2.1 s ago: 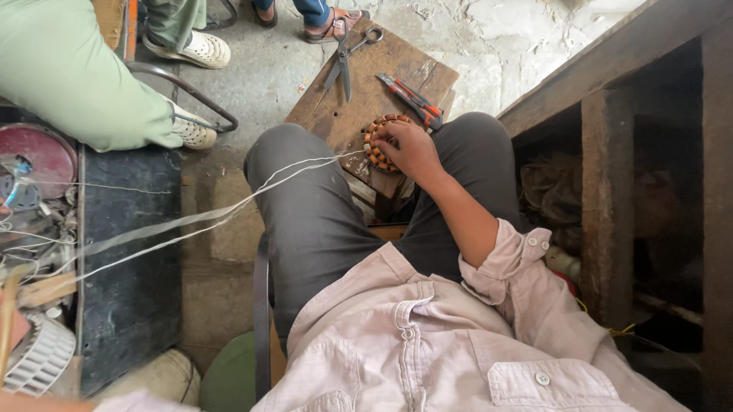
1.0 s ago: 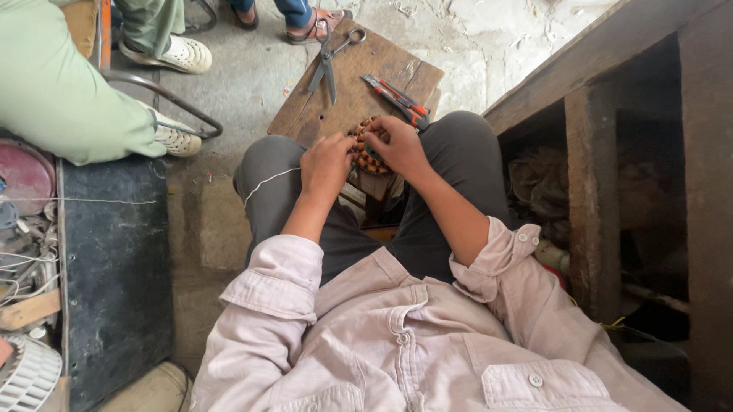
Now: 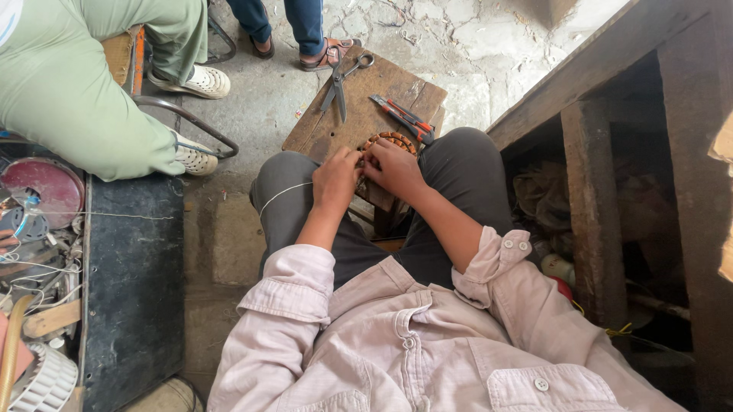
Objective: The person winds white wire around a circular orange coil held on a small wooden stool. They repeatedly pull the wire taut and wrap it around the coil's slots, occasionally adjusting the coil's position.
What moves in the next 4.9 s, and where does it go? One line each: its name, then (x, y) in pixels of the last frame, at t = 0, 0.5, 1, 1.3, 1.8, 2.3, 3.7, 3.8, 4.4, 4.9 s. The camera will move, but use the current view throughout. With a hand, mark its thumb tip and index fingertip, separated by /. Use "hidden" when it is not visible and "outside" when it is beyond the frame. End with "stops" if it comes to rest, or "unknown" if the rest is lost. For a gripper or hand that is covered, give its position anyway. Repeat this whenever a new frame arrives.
long white string: (298, 185) (299, 187) (300, 187) (300, 188) (301, 185) (301, 185) (304, 187) (296, 190) (305, 188) (345, 178)
left hand: (360, 169)/(360, 157) (359, 164)/(355, 163) (361, 167)/(357, 150) (363, 159)/(357, 152) (369, 170)/(364, 158) (367, 155)/(357, 151) (363, 158)/(366, 164) (352, 152)/(360, 149) (371, 167)/(367, 178) (339, 141)/(351, 155)
right hand: (366, 167)/(371, 161) (371, 169)/(375, 162) (368, 162)/(373, 157) (376, 156)/(374, 150) (369, 153)/(371, 148) (373, 155)/(368, 148) (380, 143)/(372, 146) (377, 140)/(371, 143) (380, 142)/(375, 140) (367, 159)/(363, 158)

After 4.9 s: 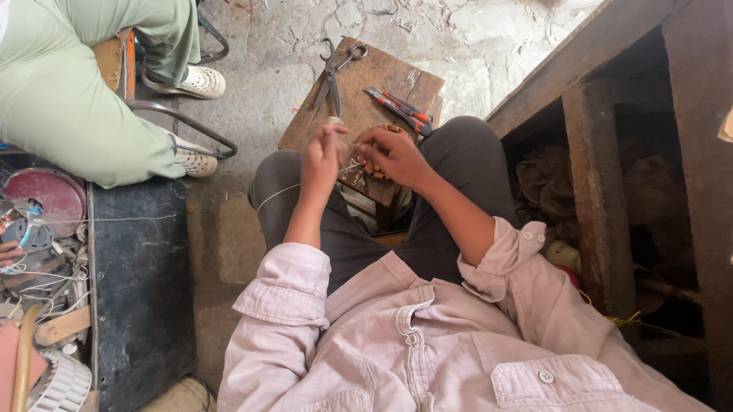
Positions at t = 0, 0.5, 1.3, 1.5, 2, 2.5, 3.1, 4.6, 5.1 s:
long white string: (341, 168) (316, 148) (322, 150) (322, 140) (341, 139) (338, 161) (293, 131) (290, 164) (292, 163)
left hand: (333, 131)/(346, 145) (276, 125)/(298, 136) (293, 123)/(309, 137) (292, 123)/(308, 133) (356, 146)/(362, 148) (322, 123)/(329, 123) (265, 120)/(265, 117) (364, 149)/(359, 146) (361, 157)/(359, 137)
right hand: (363, 149)/(359, 147) (356, 164)/(359, 160) (359, 150)/(358, 144) (361, 153)/(362, 141) (371, 132)/(366, 127) (362, 141)/(357, 139) (353, 164)/(357, 159) (373, 139)/(376, 135) (364, 149)/(367, 144)

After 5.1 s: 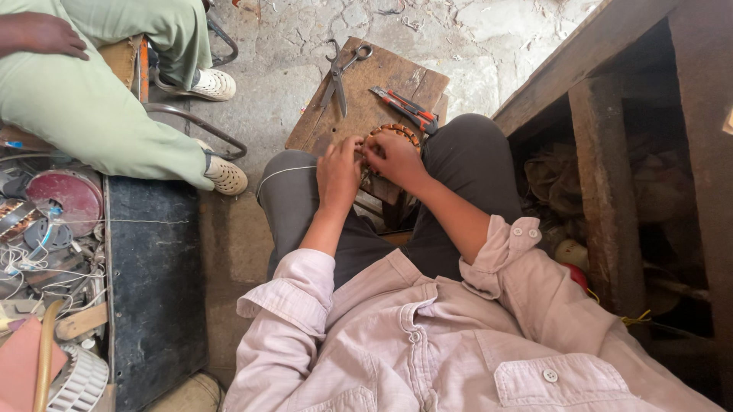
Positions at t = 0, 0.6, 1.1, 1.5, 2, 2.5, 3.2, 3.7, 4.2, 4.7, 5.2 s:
round copper-wound stator coil: (391, 148) (386, 152) (384, 154) (383, 157) (387, 155) (378, 157) (381, 162) stops
long white string: (295, 168) (293, 172) (294, 175) (293, 177) (292, 177) (275, 177) (284, 177) (340, 165) (342, 163) (283, 178) (283, 179)
left hand: (363, 161)/(360, 141) (363, 167)/(356, 146) (356, 162)/(356, 145) (367, 172)/(358, 144) (356, 157)/(352, 145) (344, 158)/(344, 153) (353, 162)/(349, 170) (331, 148)/(338, 161) (336, 152)/(341, 156) (345, 161)/(344, 159) (351, 167)/(352, 163)
right hand: (365, 153)/(369, 148) (368, 161)/(370, 156) (366, 171)/(367, 159) (366, 156)/(366, 153) (367, 165)/(366, 154) (356, 165)/(356, 158) (359, 149)/(353, 146) (352, 162)/(355, 165) (360, 156)/(355, 143) (359, 153)/(354, 152) (366, 145)/(358, 145)

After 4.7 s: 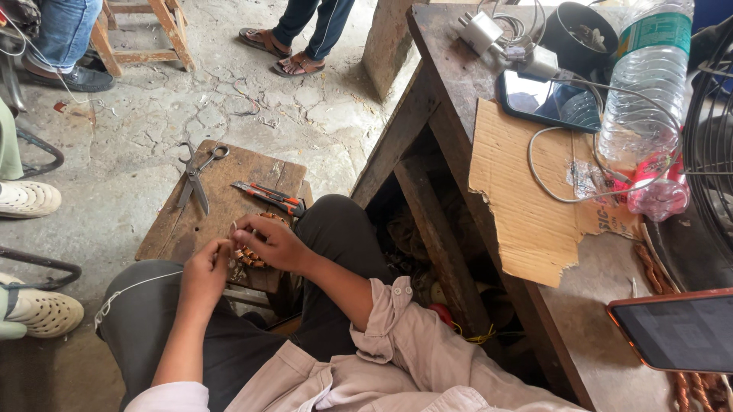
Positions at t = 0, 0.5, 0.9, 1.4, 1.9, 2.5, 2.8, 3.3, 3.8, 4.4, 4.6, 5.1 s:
round copper-wound stator coil: (260, 240) (260, 240) (260, 240) (266, 241) (275, 231) (275, 238) (275, 233) (276, 229) (271, 239) stops
long white string: (155, 278) (155, 279) (225, 242) (230, 252) (202, 242) (218, 241) (226, 255) (180, 236) (241, 238) (245, 235) (227, 235) (237, 234)
left hand: (227, 243)/(227, 241) (235, 248)/(237, 242) (214, 239)/(225, 245) (215, 230)/(222, 228) (178, 238)/(188, 235) (189, 235)/(200, 230) (202, 233)/(204, 219) (166, 240)/(170, 234) (238, 235)/(237, 230) (244, 233)/(245, 227) (210, 229)/(215, 228) (237, 236)/(232, 227)
right hand: (239, 234)/(233, 234) (246, 224)/(238, 225) (252, 214)/(244, 213) (256, 227)/(251, 226) (256, 254)/(256, 242) (261, 225)/(262, 219) (252, 237)/(252, 234) (255, 251)/(252, 238) (264, 215)/(256, 211) (258, 227)/(248, 226) (258, 216)/(252, 213) (256, 226)/(246, 226)

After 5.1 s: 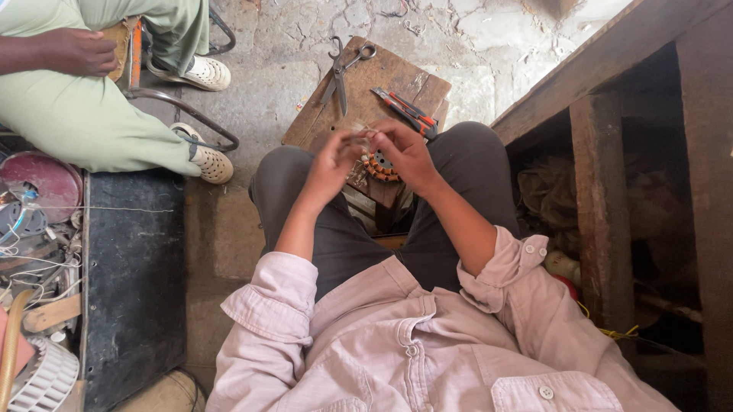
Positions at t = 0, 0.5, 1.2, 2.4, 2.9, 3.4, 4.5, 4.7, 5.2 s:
round copper-wound stator coil: (386, 156) (390, 148) (398, 146) (394, 148) (395, 149) (392, 154) stops
long white string: (357, 142) (241, 179) (238, 165) (287, 159) (287, 160) (289, 160) (331, 154) (358, 150) (352, 147)
left hand: (356, 144)/(354, 134) (195, 167)/(195, 168) (200, 155)/(147, 175) (364, 167)/(367, 152) (369, 149)/(364, 159) (365, 154)/(365, 149) (371, 170)/(370, 162) (363, 149)/(367, 150) (364, 146)/(363, 132)
right hand: (379, 138)/(369, 135) (378, 143)/(379, 139) (368, 150)/(371, 145) (367, 157)/(375, 165) (375, 171)/(370, 153) (376, 139)/(371, 151) (381, 141)/(367, 143) (388, 126)/(378, 130) (372, 148)/(367, 146)

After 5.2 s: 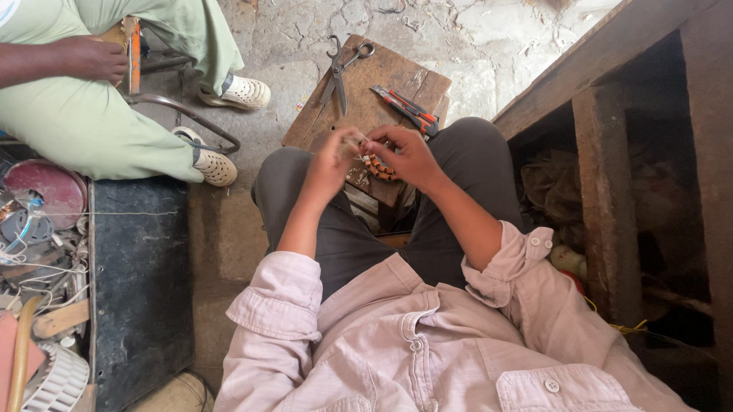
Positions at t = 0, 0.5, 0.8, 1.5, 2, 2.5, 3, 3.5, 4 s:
long white string: (350, 148) (334, 145) (358, 152) (345, 137) (347, 141) (349, 142) (331, 133) (306, 135) (231, 158)
left hand: (361, 146)/(360, 132) (327, 127)/(335, 133) (362, 158)/(359, 145) (342, 132)/(346, 135) (348, 136)/(348, 130) (347, 138)/(348, 134) (332, 129)/(328, 114) (251, 114)/(247, 107) (111, 168)/(124, 167)
right hand: (370, 148)/(365, 146) (366, 159)/(366, 152) (371, 139)/(364, 141) (373, 144)/(378, 140) (360, 155)/(364, 153) (377, 127)/(376, 124) (363, 134)/(362, 137) (380, 124)/(380, 126) (375, 192)/(358, 149)

